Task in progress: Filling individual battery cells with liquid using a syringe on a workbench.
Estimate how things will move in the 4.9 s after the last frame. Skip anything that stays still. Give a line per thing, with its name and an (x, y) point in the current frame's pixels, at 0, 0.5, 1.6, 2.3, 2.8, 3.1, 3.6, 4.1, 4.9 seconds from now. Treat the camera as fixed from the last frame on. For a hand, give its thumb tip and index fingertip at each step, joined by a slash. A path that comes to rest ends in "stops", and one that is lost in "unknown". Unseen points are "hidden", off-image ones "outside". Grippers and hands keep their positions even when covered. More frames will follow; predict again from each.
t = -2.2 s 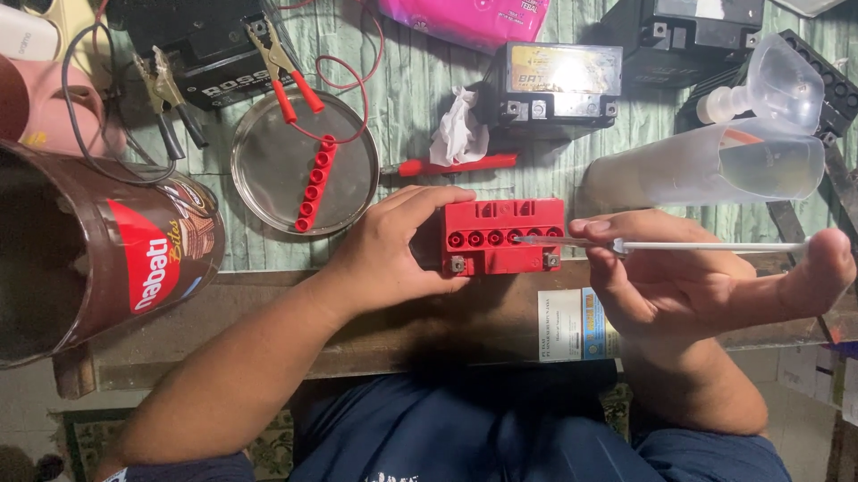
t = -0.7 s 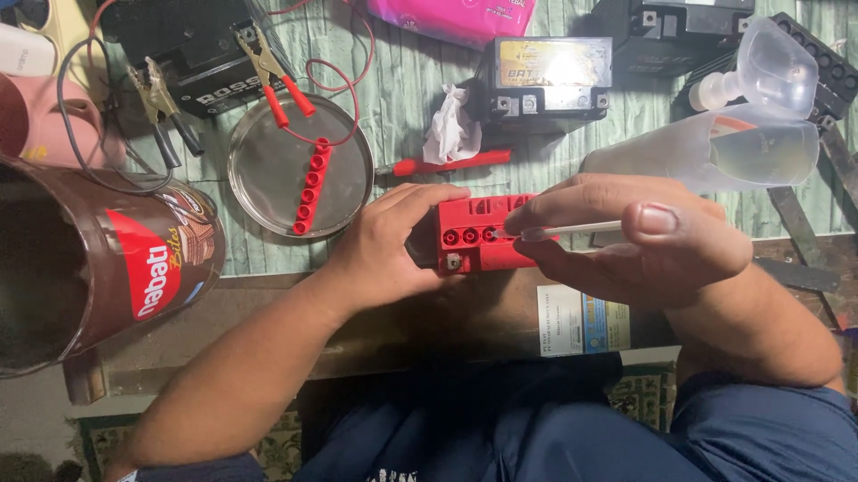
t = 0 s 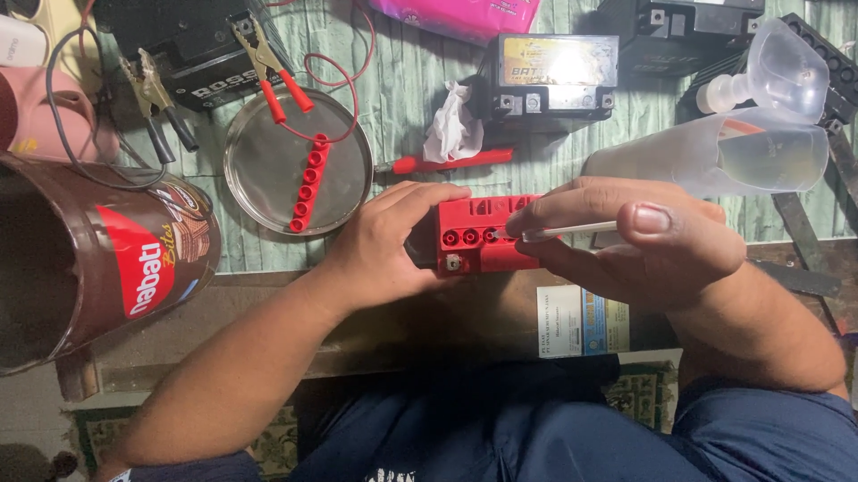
thin clear syringe with white plunger: (546, 233) (545, 232) (542, 234) (536, 236) (533, 239) stops
right hand: (524, 248)/(635, 214) (527, 252)/(633, 212) (529, 247)/(622, 222) (525, 249)/(609, 219) (523, 250)/(606, 227) (525, 253)/(598, 229) (524, 252)/(596, 227) (525, 254)/(589, 229) (518, 258)/(572, 229)

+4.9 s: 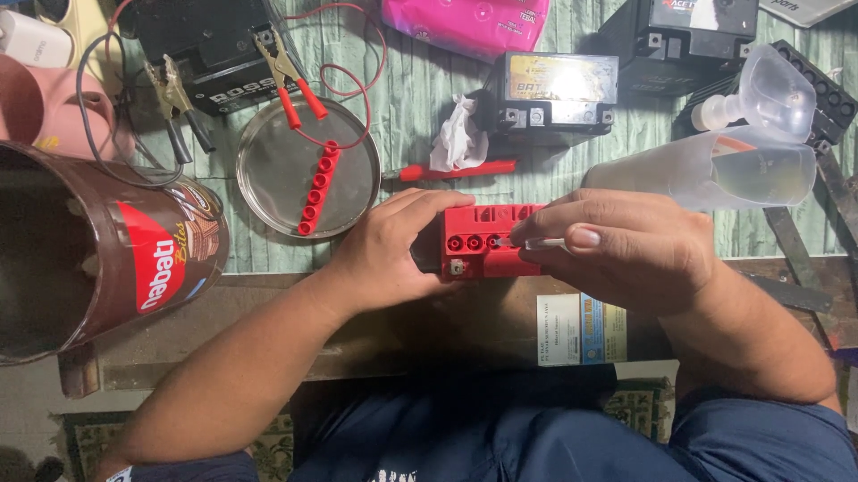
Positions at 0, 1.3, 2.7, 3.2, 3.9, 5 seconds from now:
right hand: (521, 262)/(574, 232) (519, 260)/(571, 235) (524, 263)/(561, 239) (529, 258)/(558, 242) (531, 257)/(548, 241) (536, 252)/(546, 246)

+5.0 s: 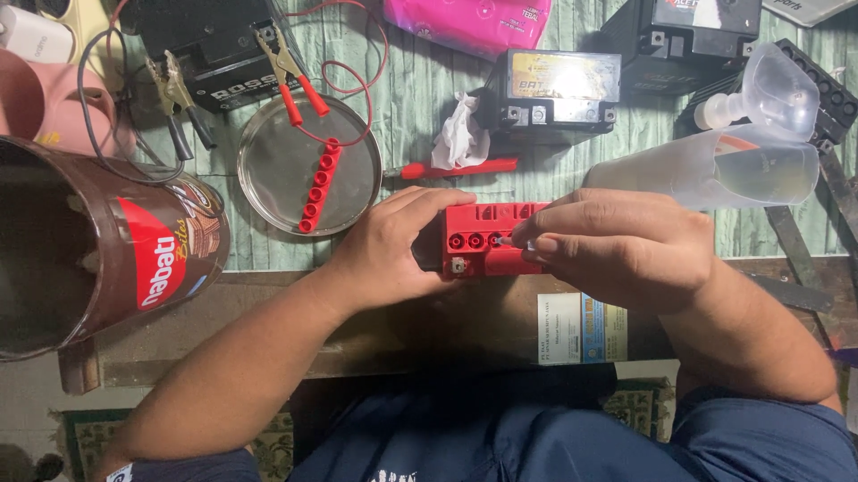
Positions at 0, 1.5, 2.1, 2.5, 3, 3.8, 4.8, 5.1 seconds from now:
thin clear syringe with white plunger: (524, 244) outside outside outside (801, 128) (806, 133) (795, 123) (799, 122)
left hand: (468, 269)/(471, 200) (600, 362)/(597, 316) outside (857, 142)/outside (804, 142)/(804, 115) (791, 144)/(807, 118) stops
right hand: (537, 250)/(547, 244) outside outside (833, 129)/outside (806, 143)/(849, 112) (836, 135)/(849, 133) (829, 137)/(835, 136) (838, 131)/(847, 136)

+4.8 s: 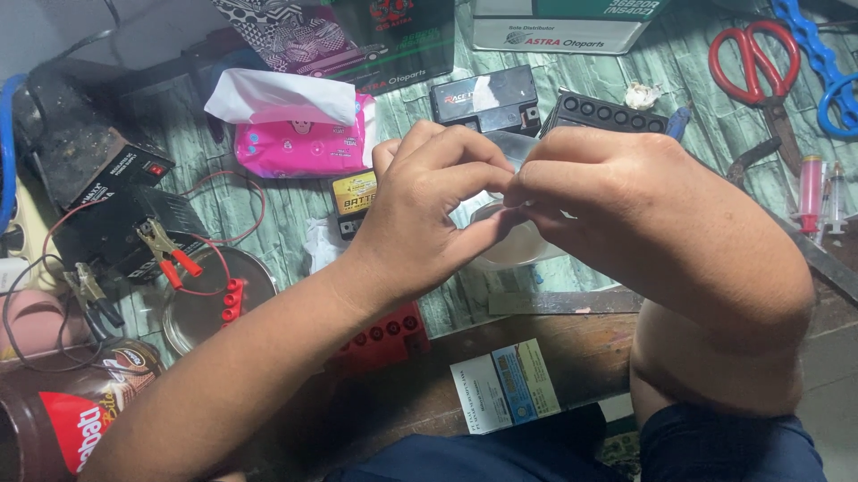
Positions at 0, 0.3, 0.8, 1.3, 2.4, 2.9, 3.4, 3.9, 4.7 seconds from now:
left hand: (520, 212)/(519, 193) (521, 210)/(518, 195) (516, 211)/(507, 206) (517, 215)/(503, 207) (516, 213)/(506, 206) stops
right hand: (530, 210)/(529, 211) (531, 205)/(532, 210) (521, 205)/(532, 200) (519, 205)/(528, 197) (521, 209)/(533, 198) (525, 204)/(534, 195) (522, 205)/(532, 194) (524, 206)/(535, 193) (530, 204)/(541, 195)

